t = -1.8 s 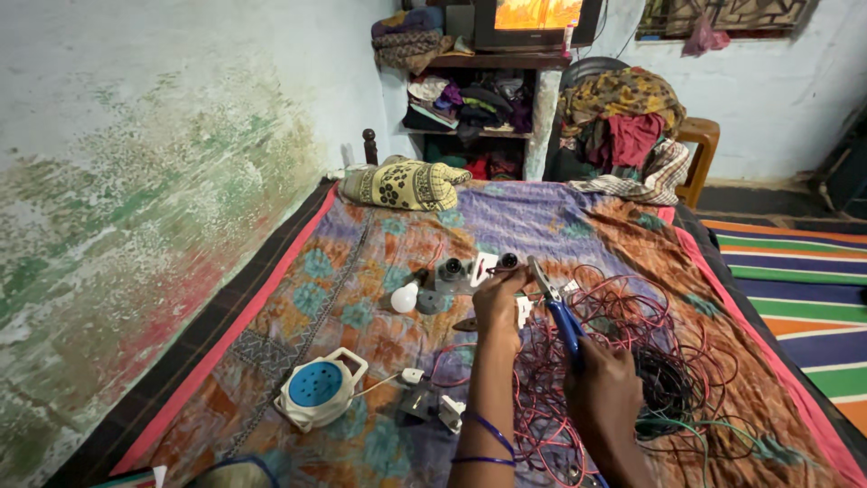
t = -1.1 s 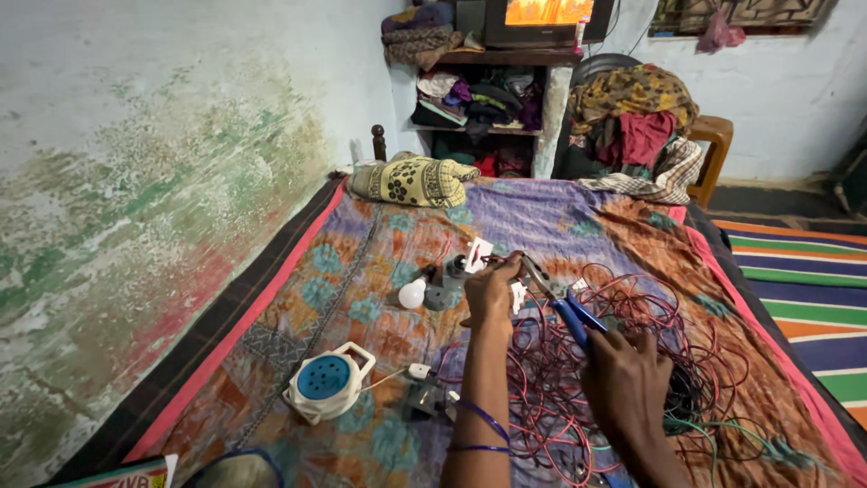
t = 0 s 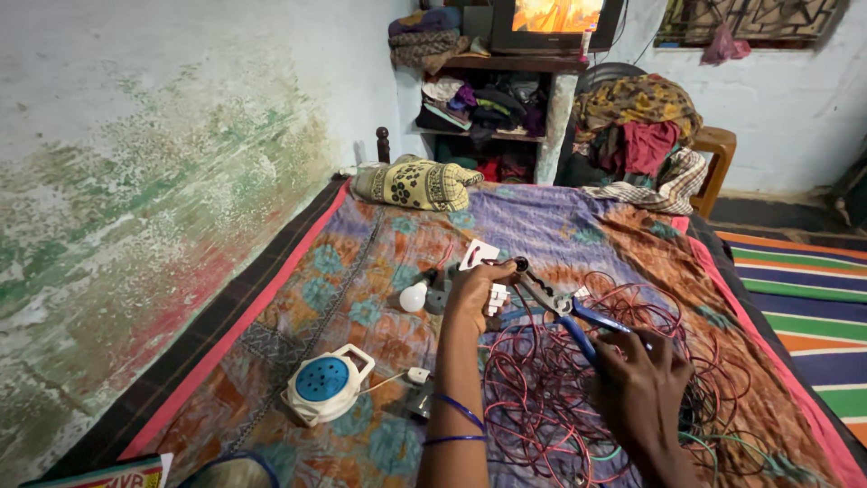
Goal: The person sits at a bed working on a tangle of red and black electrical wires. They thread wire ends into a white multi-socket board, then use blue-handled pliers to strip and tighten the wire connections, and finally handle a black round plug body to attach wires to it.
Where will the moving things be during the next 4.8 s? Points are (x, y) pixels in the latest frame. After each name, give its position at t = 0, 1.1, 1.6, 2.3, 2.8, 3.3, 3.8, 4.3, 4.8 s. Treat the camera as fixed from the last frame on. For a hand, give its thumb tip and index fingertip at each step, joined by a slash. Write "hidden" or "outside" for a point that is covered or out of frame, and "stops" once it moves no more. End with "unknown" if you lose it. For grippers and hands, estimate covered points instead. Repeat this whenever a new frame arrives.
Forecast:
blue-handled pliers: (566, 312) (550, 314) (579, 308) (547, 324) (532, 334) (529, 339) (542, 330) (547, 322) (546, 322)
white square socket with short wires: (478, 258) (472, 248) (520, 264) (499, 275) (475, 264) (442, 266) (472, 262) stops
small white socket piece: (496, 298) (494, 296) (462, 351) (446, 379) stops
left hand: (511, 263)/(511, 272) (510, 259)/(515, 256) (451, 307)/(462, 321) (515, 278)/(525, 286) (505, 269)/(513, 270) (481, 258)/(489, 255) (500, 257)/(506, 258) (508, 263)/(516, 260) (508, 261)/(517, 260)
right hand: (604, 367)/(589, 341) (575, 367)/(557, 371) (591, 347)/(574, 343) (559, 374)/(564, 370) (535, 383)/(528, 388) (536, 391)/(522, 394) (563, 390)/(561, 376) (567, 378)/(566, 362) (569, 381)/(569, 367)

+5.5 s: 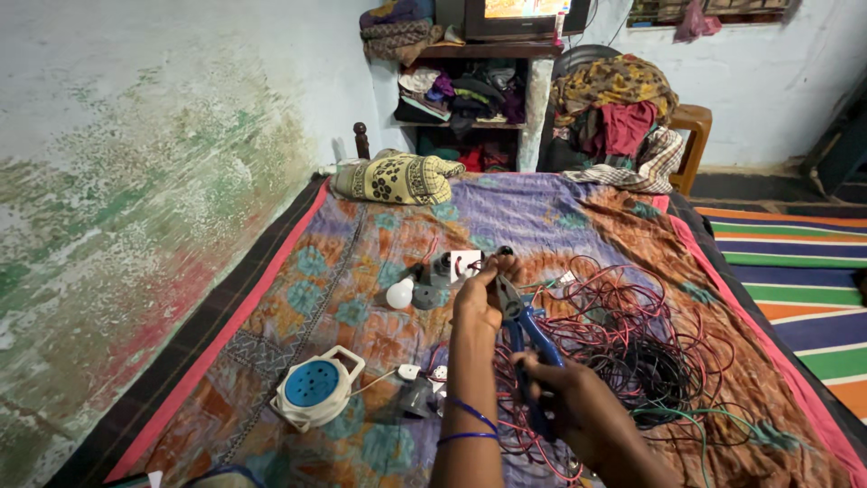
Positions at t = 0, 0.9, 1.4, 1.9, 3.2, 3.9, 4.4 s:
blue-handled pliers: (519, 319) (508, 340) (532, 318) (535, 310) (537, 306) stops
white square socket with short wires: (465, 264) (444, 263) (455, 261) (457, 265) (459, 258) (459, 256) (466, 256)
left hand: (495, 255)/(501, 250) (465, 255)/(477, 253) (487, 253)/(499, 251) (491, 257)/(501, 253) (489, 248)/(503, 244) (490, 249)/(500, 248) (500, 248)/(512, 254)
right hand: (532, 364)/(515, 366) (534, 394)/(541, 384) (565, 377)/(548, 345) (571, 362)/(556, 340) (575, 359)/(560, 336) (576, 358)/(563, 336) (561, 366)/(542, 349)

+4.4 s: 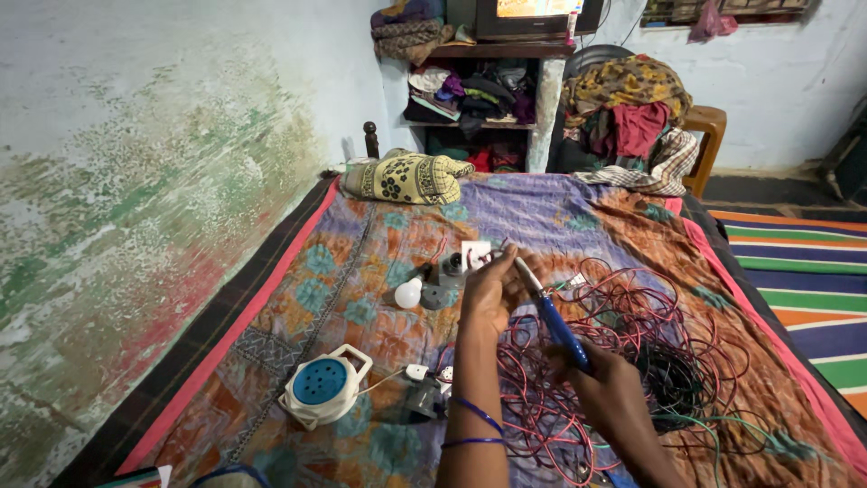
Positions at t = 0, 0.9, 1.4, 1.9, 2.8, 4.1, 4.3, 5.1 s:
blue-handled pliers: (546, 304) (535, 323) (512, 335) (548, 318) (542, 309) (538, 329) (523, 346) (562, 311)
white square socket with short wires: (475, 256) (482, 275) (460, 272) (469, 270) (467, 269) (491, 264) (462, 259) (478, 262)
left hand: (510, 249)/(522, 256) (511, 254)/(521, 262) (483, 258)/(495, 258) (498, 257)/(514, 261) (501, 258)/(510, 261) (516, 253)/(519, 254) (495, 247)/(510, 251) (516, 252)/(523, 256)
right hand: (570, 369)/(551, 351) (541, 375)/(534, 380) (543, 403)/(540, 396) (580, 378)/(570, 355) (580, 376)/(570, 345) (546, 379)/(542, 396) (536, 403)/(534, 408) (591, 373)/(585, 351)

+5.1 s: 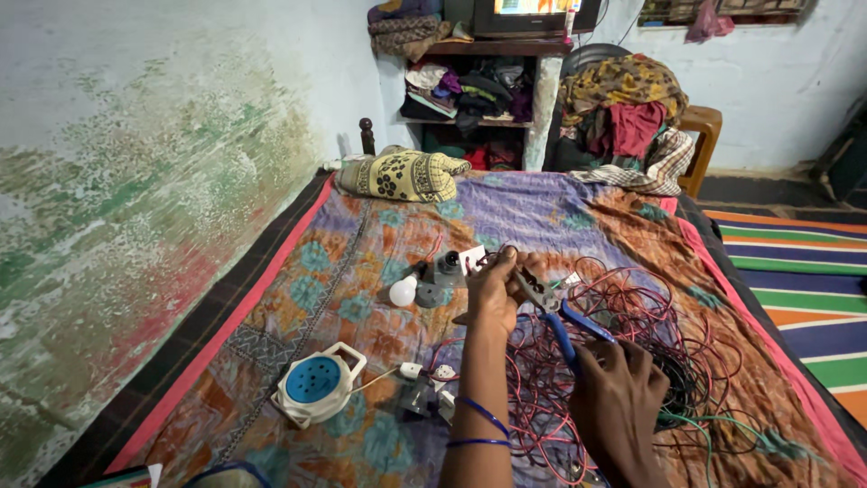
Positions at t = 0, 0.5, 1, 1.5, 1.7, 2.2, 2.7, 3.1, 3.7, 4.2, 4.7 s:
blue-handled pliers: (557, 310) (551, 309) (536, 316) (558, 329) (535, 346) (785, 442) (779, 478) stops
white square socket with short wires: (473, 260) (473, 258) (485, 260) (512, 268) (471, 263) (502, 294) (518, 295) (514, 302) (528, 296) (538, 351) (548, 359)
left hand: (512, 250)/(518, 255) (508, 248)/(519, 252) (513, 249)/(520, 254) (542, 249)/(556, 262) (513, 238)/(530, 247) (542, 278)/(553, 283) (562, 294)/(561, 297) (561, 299)/(557, 302) (551, 297)/(543, 275) (557, 301)/(557, 300) (575, 306)/(569, 301)
right hand: (585, 372)/(579, 350) (581, 367)/(576, 352) (550, 373)/(536, 373) (553, 384)/(546, 394) (558, 405)/(552, 401) (762, 465)/(787, 478) (642, 337)/(653, 330) (571, 316)/(574, 306) (579, 304)/(591, 307) (607, 291)/(586, 299) (597, 294)/(584, 299)

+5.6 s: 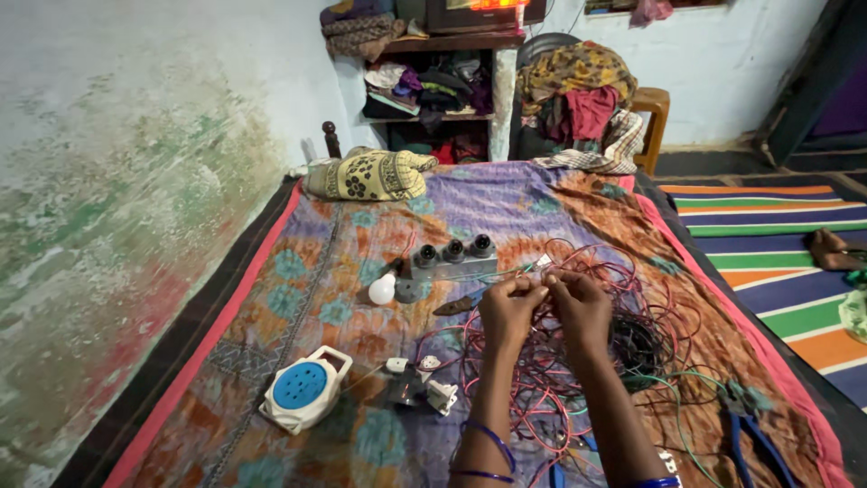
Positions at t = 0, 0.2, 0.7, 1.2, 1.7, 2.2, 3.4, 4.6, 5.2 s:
black round bulb holder: (481, 245) (481, 245) (481, 245) (481, 245) (481, 245) (481, 245) (478, 247) (504, 269) (516, 274)
left hand: (543, 287)/(540, 286) (532, 288)/(528, 289) (521, 290)/(517, 288) (485, 288)/(483, 286) (473, 279)/(466, 278) (508, 284)/(495, 272) (486, 248)/(478, 239) (469, 255)/(484, 250) (483, 256)/(496, 254)
right hand: (552, 279)/(552, 275) (546, 282)/(544, 279) (537, 289)/(545, 289) (502, 297)/(496, 301) (487, 291)/(490, 287) (519, 284)/(514, 281) (527, 311)/(526, 313) (508, 300)/(512, 304) (517, 299)/(522, 297)

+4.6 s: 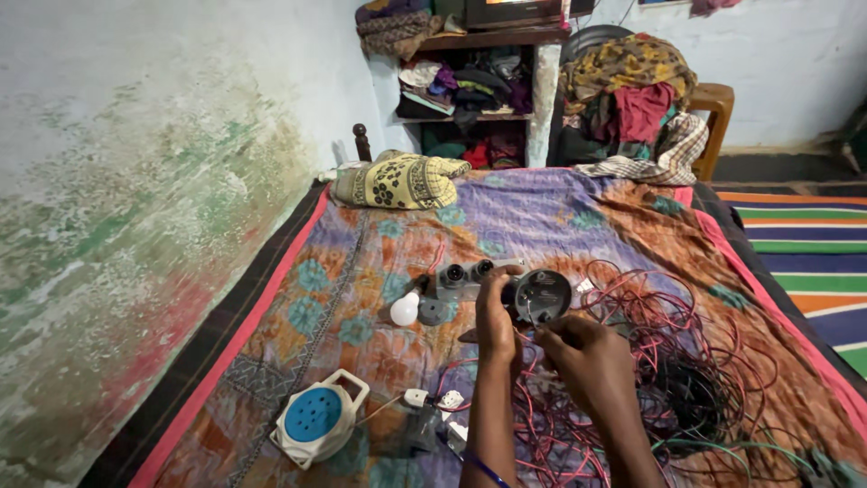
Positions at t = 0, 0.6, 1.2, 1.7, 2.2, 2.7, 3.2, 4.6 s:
left hand: (501, 277)/(517, 273) (516, 280)/(531, 277) (516, 280)/(532, 282) (509, 283)/(523, 280) (506, 283)/(521, 282) (502, 282)/(519, 280) (511, 295)/(519, 295) (493, 302)/(495, 291)
right hand: (542, 335)/(547, 338) (553, 335)/(559, 331) (560, 337)/(570, 335) (552, 335)/(563, 333) (554, 335)/(559, 337) (555, 334)/(561, 342) (562, 332)/(564, 342) (559, 333)/(558, 316)

